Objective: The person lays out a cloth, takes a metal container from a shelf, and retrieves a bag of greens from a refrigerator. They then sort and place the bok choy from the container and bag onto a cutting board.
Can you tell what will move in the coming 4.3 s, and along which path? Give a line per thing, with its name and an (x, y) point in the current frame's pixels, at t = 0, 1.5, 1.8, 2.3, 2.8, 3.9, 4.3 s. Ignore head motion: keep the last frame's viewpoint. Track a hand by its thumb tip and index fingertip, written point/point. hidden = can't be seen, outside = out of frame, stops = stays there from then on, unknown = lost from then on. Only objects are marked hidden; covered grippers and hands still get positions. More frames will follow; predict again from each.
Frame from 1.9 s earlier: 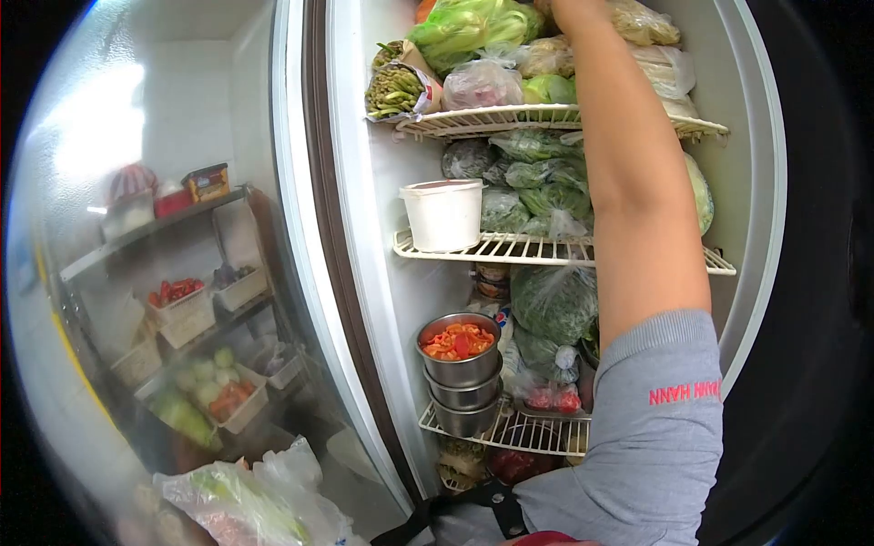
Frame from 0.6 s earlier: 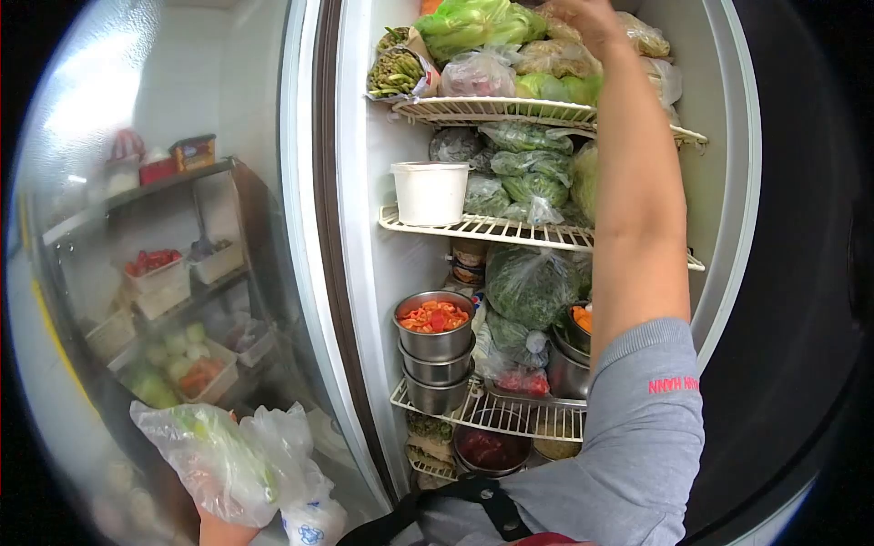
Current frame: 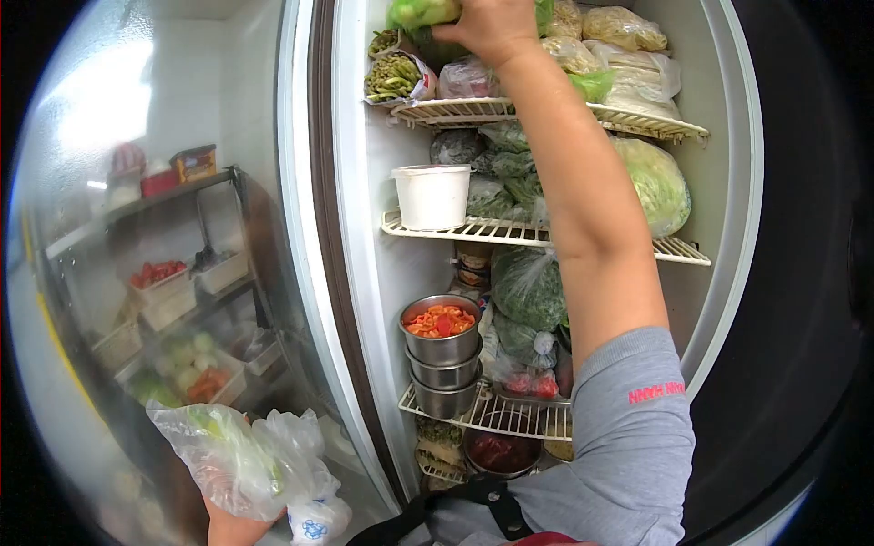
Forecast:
green plastic bag of leafy greens: (451, 11) (677, 347) (669, 376) (678, 397) (674, 406) (683, 404) (679, 412)
clear plastic bag of vegetables: hidden (455, 520) (388, 388) hidden hidden (515, 44) (752, 136)
right hand: (445, 27)/outside (749, 369)/(753, 338) (732, 393)/(742, 358) (736, 407)/(745, 382) (739, 401)/(743, 371) (731, 421)/(756, 361) (740, 437)/(753, 370)

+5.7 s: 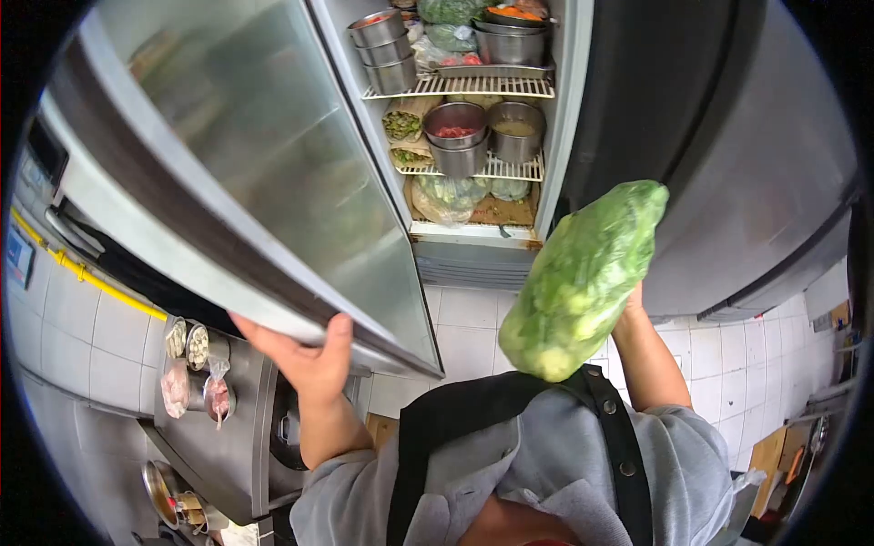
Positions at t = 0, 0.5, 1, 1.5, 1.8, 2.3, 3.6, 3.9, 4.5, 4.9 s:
green plastic bag of leafy greens: (583, 280) (711, 340) (757, 420) (791, 446) (802, 457) hidden hidden hidden hidden hidden
glass refrigerator door: (253, 171) (469, 77) hidden hidden hidden hidden hidden hidden hidden hidden
left hand: (338, 316)/(233, 289) (559, 165)/(503, 125) (804, 236)/(799, 194) (816, 317)/(819, 323) (821, 390)/(822, 396) (793, 360)/(791, 361) (814, 423)/(812, 423) unknown
right hand: (633, 235)/(595, 227) (745, 339)/(728, 317) (766, 442)/(763, 421) (788, 470)/(792, 452) unknown

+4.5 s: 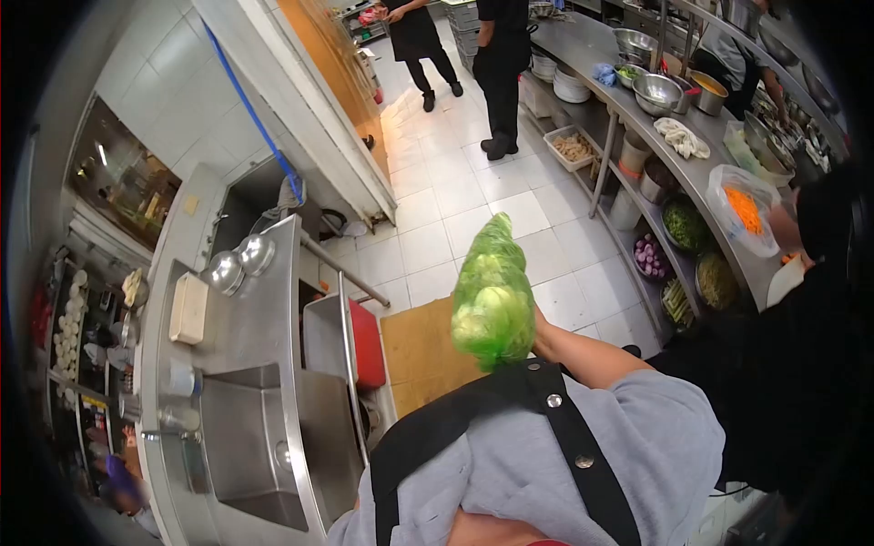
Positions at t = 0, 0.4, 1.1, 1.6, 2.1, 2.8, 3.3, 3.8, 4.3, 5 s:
green plastic bag of leafy greens: (493, 295) (461, 224) (441, 150) (426, 113) (443, 89) (407, 60) (416, 47) (408, 38) (412, 33) (435, 10)
left hand: (405, 429)/(400, 424) (378, 345)/(375, 344) (375, 214)/(372, 217) (375, 157)/(373, 161) (388, 102)/(385, 107) (372, 80)/(371, 84) (383, 51)/(382, 54) (382, 17)/(384, 21) outside/(393, 0) outside
right hand: (510, 275)/(484, 279) (451, 163)/(428, 172) (428, 78)/(414, 87) (409, 52)/(398, 59) (433, 34)/(425, 36) (394, 16)/(387, 19) (405, 7)/(400, 10) (405, 4)/(399, 7) outside/(403, 3) outside

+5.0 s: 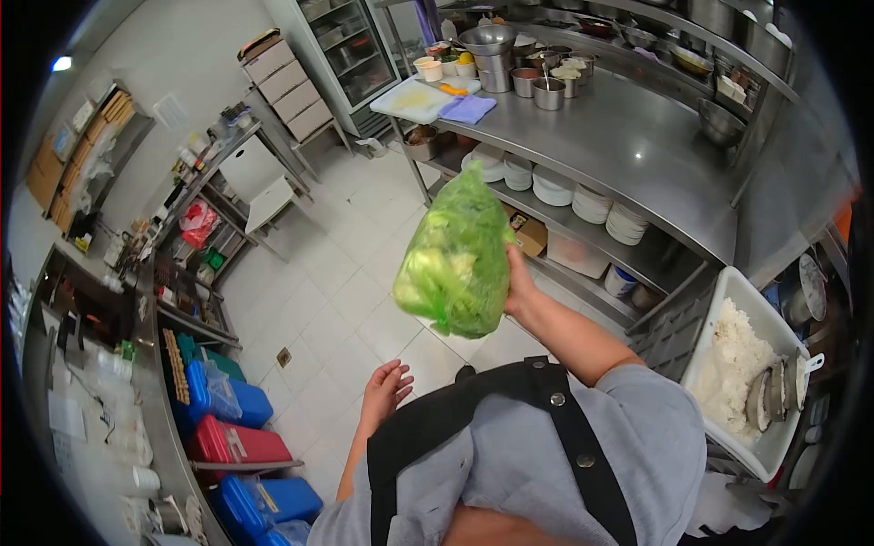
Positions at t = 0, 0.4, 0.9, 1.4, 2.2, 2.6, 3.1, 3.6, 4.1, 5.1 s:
green plastic bag of leafy greens: (456, 255) (491, 166) (502, 123) (503, 115) (498, 103) stops
left hand: (396, 370)/(398, 362) (381, 248)/(384, 246) (411, 157)/(412, 154) (448, 90)/(452, 88) outside outside outside outside outside outside
right hand: (501, 241)/(470, 248) (518, 147)/(494, 149) (528, 97)/(519, 106) (532, 97)/(528, 103) (622, 62)/(622, 59) (634, 148)/(633, 148) (632, 143)/(631, 144) (627, 121)/(628, 122) outside outside

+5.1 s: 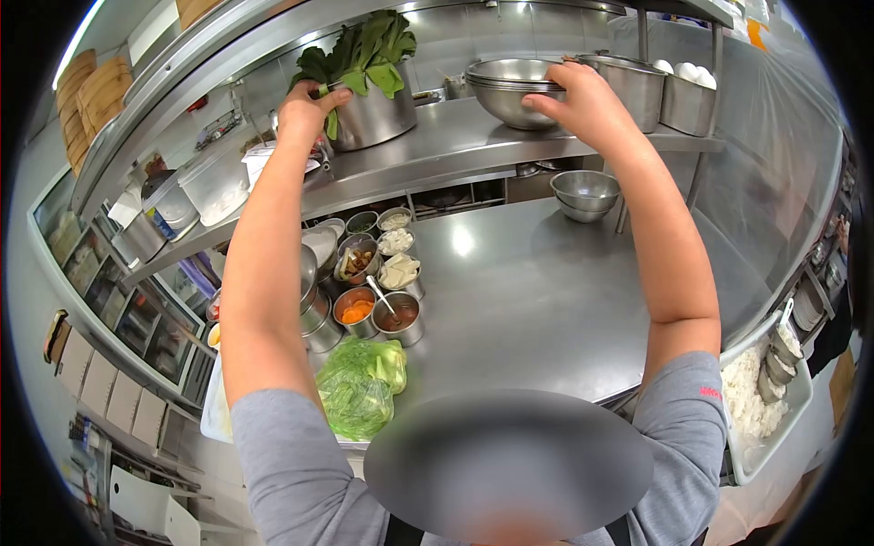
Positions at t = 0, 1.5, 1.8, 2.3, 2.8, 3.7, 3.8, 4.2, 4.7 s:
metal container of bok choy: (366, 93) (471, 258) (500, 337) (509, 341) (508, 342) (511, 335) stops
stack of steel mixing bowls: (520, 93) (485, 78) (453, 77) (426, 80) hidden hidden hidden hidden hidden
left hand: (349, 93)/(313, 87) (374, 278)/(365, 257) (468, 376)/(451, 359) (480, 382)/(468, 367) (483, 386)/(466, 342) (467, 329)/(467, 329) (462, 329)/(460, 330) (474, 312)/(473, 304) (464, 327)/(457, 309)
right hand: (532, 99)/(550, 77) (508, 83)/(513, 66) (458, 73)/(468, 60) (434, 78)/(438, 64) (508, 120)/(504, 92) (535, 398)/(541, 397) (541, 398)/(550, 393) (479, 327)/(487, 317) (461, 313)/(465, 324)

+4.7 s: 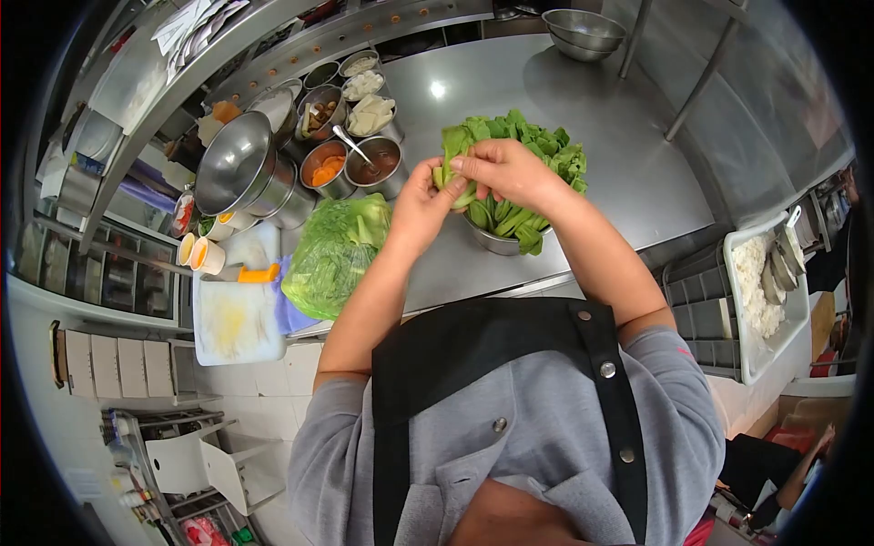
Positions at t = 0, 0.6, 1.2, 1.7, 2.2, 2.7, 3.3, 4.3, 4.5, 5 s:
small bok choy piece: (456, 164) (443, 185) (339, 146) (269, 164) (234, 175) stops
small bok choy head: hidden hidden hidden hidden hidden hidden (476, 164) (410, 178) (370, 173) (323, 209)
left hand: (463, 177)/(452, 156) (436, 193)/(428, 173) (298, 167)/(292, 150) (272, 121)/(268, 120) (520, 220)/(505, 204) (475, 179)/(469, 162) (486, 191)/(464, 163) (437, 179)/(444, 175) (392, 165)/(404, 157) (360, 200)/(356, 188)
right hand: (459, 160)/(464, 174) (464, 180)/(459, 176) (426, 239)/(413, 206) (546, 254)/(552, 248) (542, 254)/(548, 258) (552, 247)/(557, 246) (545, 248)/(548, 250) (473, 191)/(476, 178) (465, 193)/(464, 180) (379, 195)/(377, 188)

